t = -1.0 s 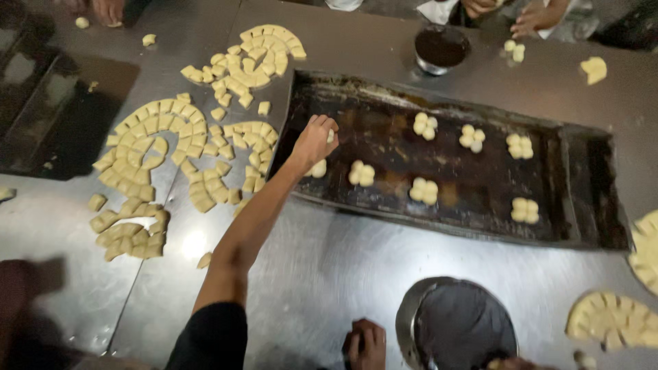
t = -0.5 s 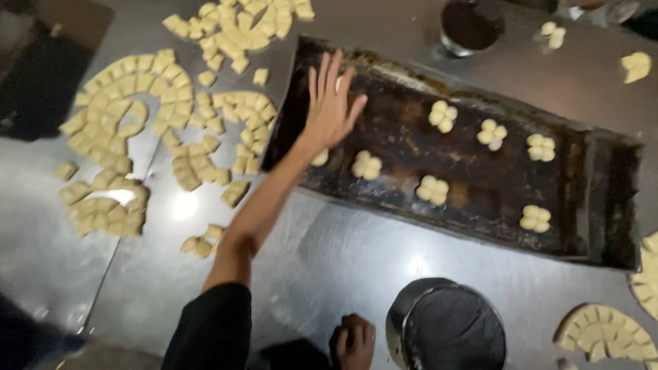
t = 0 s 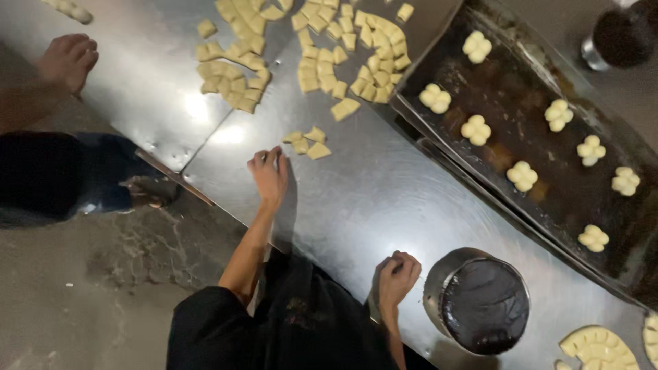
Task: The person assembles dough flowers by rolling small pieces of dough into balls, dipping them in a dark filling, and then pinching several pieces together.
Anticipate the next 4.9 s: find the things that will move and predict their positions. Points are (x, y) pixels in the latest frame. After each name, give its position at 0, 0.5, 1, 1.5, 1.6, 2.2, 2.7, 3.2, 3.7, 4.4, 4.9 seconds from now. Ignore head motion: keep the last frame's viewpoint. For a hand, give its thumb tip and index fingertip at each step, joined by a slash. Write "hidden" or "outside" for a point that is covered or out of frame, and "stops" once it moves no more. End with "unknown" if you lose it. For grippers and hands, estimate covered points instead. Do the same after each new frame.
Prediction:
small dough piece with dark filling: (315, 135) (285, 105) (399, 245) (349, 215) (361, 232) (416, 292) (466, 318) (446, 315) (414, 288) (383, 264) (383, 259)
small plain dough wedge: hidden hidden (344, 190) (332, 204) stops
left hand: (285, 158)/(281, 150) (288, 110)/(283, 103) (338, 193)/(344, 184) (341, 214)/(349, 198) (356, 238)/(367, 220) (413, 293)/(417, 286) (427, 312)/(432, 305) (427, 303)/(437, 293) (407, 265)/(422, 262) (379, 268)/(391, 261) (379, 268)/(388, 256)
right hand: (397, 257)/(397, 254) (399, 270)/(401, 266) (397, 243)/(403, 235) (360, 237)/(362, 218) (365, 242)/(366, 223) (421, 303)/(422, 289) (461, 325)/(467, 319) (456, 321)/(456, 313) (409, 315)/(429, 295) (387, 281)/(395, 270) (387, 272)/(397, 261)

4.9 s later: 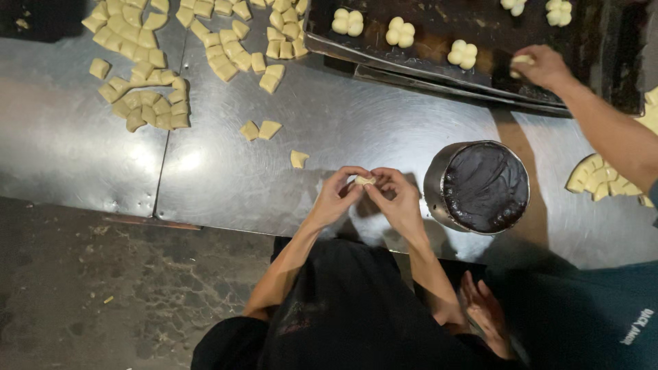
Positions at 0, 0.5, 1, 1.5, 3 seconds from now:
small dough piece with dark filling: (364, 180) (355, 175) (361, 179) (366, 182) (390, 152)
small plain dough wedge: (298, 159) (298, 157) (300, 158) (299, 155) (340, 149)
dark metal baking tray: (468, 26) (468, 26) (468, 26) (468, 26) outside
left hand: (362, 187)/(365, 172) (298, 166)/(293, 152) (303, 159)/(298, 152) (295, 162)/(295, 152) (384, 3)/outside
right hand: (370, 187)/(374, 173) (364, 189)/(363, 183) (352, 175)/(350, 169) (358, 185)/(365, 172) (413, 200)/(419, 193)

